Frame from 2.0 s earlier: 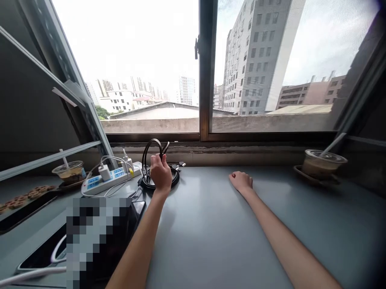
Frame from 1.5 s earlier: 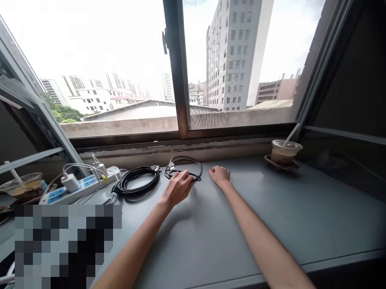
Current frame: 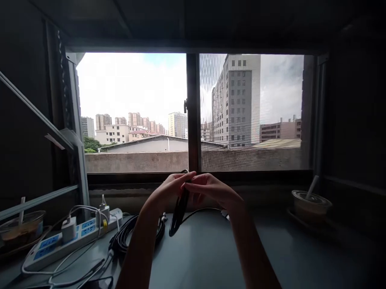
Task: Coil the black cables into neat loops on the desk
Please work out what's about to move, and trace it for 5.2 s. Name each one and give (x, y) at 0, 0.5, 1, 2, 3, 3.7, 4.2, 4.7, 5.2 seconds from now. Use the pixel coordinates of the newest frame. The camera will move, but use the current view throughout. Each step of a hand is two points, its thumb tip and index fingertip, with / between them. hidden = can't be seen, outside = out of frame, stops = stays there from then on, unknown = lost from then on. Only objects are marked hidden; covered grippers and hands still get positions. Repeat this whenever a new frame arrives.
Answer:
black HDMI cable: (181, 207) (191, 184) (194, 182) (197, 206) (173, 182) (191, 176) (184, 187) (205, 218) (215, 223)
left hand: (196, 171)/(192, 187) (160, 154)/(160, 155) (142, 160)/(141, 165) (208, 173)/(206, 173) (141, 157)/(134, 150) (142, 149)/(146, 179) (170, 149)/(169, 188) (191, 160)/(195, 201) (199, 192)/(188, 158)
right hand: (186, 187)/(185, 195) (231, 157)/(228, 166) (235, 163)/(222, 156) (213, 162)/(208, 185) (243, 153)/(235, 158) (240, 154)/(242, 152) (190, 165)/(185, 173) (193, 183)/(199, 195) (208, 183)/(206, 186)

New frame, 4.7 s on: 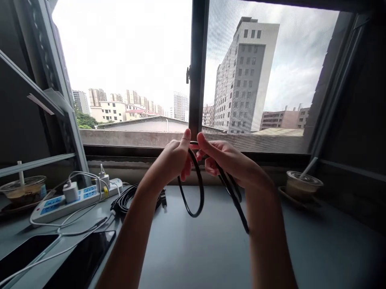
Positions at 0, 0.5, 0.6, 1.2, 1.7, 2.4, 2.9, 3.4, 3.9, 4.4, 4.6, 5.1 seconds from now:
black HDMI cable: (202, 183) (212, 190) (212, 190) (195, 147) (220, 137) (201, 141) (191, 147) (193, 152) (200, 156) (199, 156) (192, 156) (185, 159)
left hand: (190, 127)/(193, 168) (198, 158)/(188, 124) (203, 167)/(197, 130) (176, 132)/(168, 147) (206, 155)/(211, 165) (187, 141)/(190, 148) (174, 134)/(178, 140) (169, 123)/(180, 138) (180, 129)/(186, 131) (187, 129)/(190, 138) (180, 127)/(178, 144) (171, 126)/(159, 148)
right hand: (192, 147)/(197, 162) (207, 154)/(205, 157) (206, 152)/(203, 151) (206, 129)/(213, 146) (223, 123)/(239, 144) (219, 134)/(221, 143) (201, 134)/(211, 111) (212, 130)/(212, 122) (216, 130)/(216, 127) (214, 130)/(214, 132) (204, 133)/(208, 134) (190, 147)/(191, 128)

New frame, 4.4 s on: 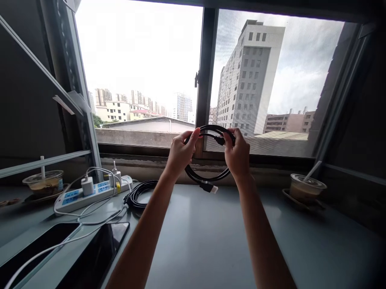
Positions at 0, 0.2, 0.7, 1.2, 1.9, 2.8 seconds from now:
black HDMI cable: (209, 155) (203, 155) (196, 157) (203, 161) (202, 180) (197, 200)
left hand: (200, 131)/(201, 139) (193, 129)/(191, 144) (185, 127)/(174, 147) (192, 135)/(196, 143) (192, 175)/(191, 184) (187, 192)/(183, 196)
right hand: (224, 132)/(223, 133) (215, 134)/(218, 136) (203, 146)/(203, 129) (214, 140)/(212, 136) (210, 171)/(212, 170) (207, 192)/(210, 191)

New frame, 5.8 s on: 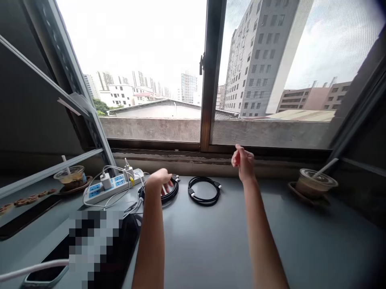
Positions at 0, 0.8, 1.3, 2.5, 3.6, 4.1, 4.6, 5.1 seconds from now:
black HDMI cable: (163, 189) (163, 189) (161, 187) (164, 185) (200, 162) (206, 164) (203, 165) (202, 164)
right hand: (237, 146)/(237, 159) (230, 161)/(226, 164) (222, 172)/(220, 173) (224, 173)/(222, 175) (197, 164)/(196, 173) (199, 165)/(200, 169) (203, 165)/(202, 166) unknown

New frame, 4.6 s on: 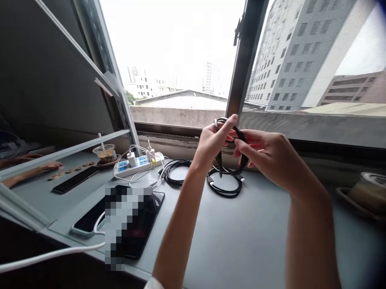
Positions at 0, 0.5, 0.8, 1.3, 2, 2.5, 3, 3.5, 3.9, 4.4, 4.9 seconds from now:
black HDMI cable: (230, 148) (227, 145) (240, 139) (251, 130) (234, 143) (236, 146) (241, 142) (236, 133) (233, 157) (224, 161) (248, 149)
left hand: (237, 116)/(233, 131) (226, 115)/(225, 129) (200, 109)/(207, 118) (226, 107)/(229, 131) (240, 110)/(222, 136) (249, 116)/(220, 144) (235, 117)/(213, 139) (186, 104)/(177, 131) (212, 104)/(199, 138) (213, 106)/(202, 134) (204, 101)/(196, 132)

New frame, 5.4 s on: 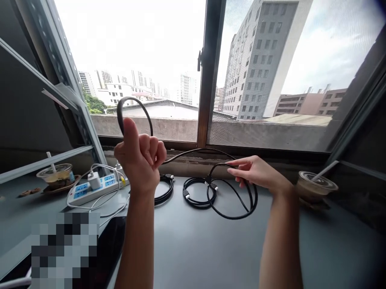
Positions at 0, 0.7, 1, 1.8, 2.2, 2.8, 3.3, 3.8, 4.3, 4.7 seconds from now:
black HDMI cable: (220, 175) (249, 189) (249, 190) (222, 172) (238, 181) (212, 157) (194, 155) (197, 168) (206, 153) (191, 166)
left hand: (134, 115)/(144, 166) (206, 134)/(189, 169) (211, 136)/(195, 169) (157, 125)/(150, 159) (246, 168)/(237, 192) (172, 130)/(172, 142) (136, 123)/(142, 139) (171, 130)/(174, 152) (155, 121)/(153, 162) (154, 115)/(162, 164)
right hand: (228, 173)/(226, 169) (270, 161)/(265, 160) (252, 174)/(250, 174) (224, 172)/(225, 179) (227, 151)/(228, 160) (274, 140)/(265, 142) (276, 154)/(271, 152) (257, 146)/(247, 147) (266, 136)/(248, 142) (205, 146)/(193, 149)

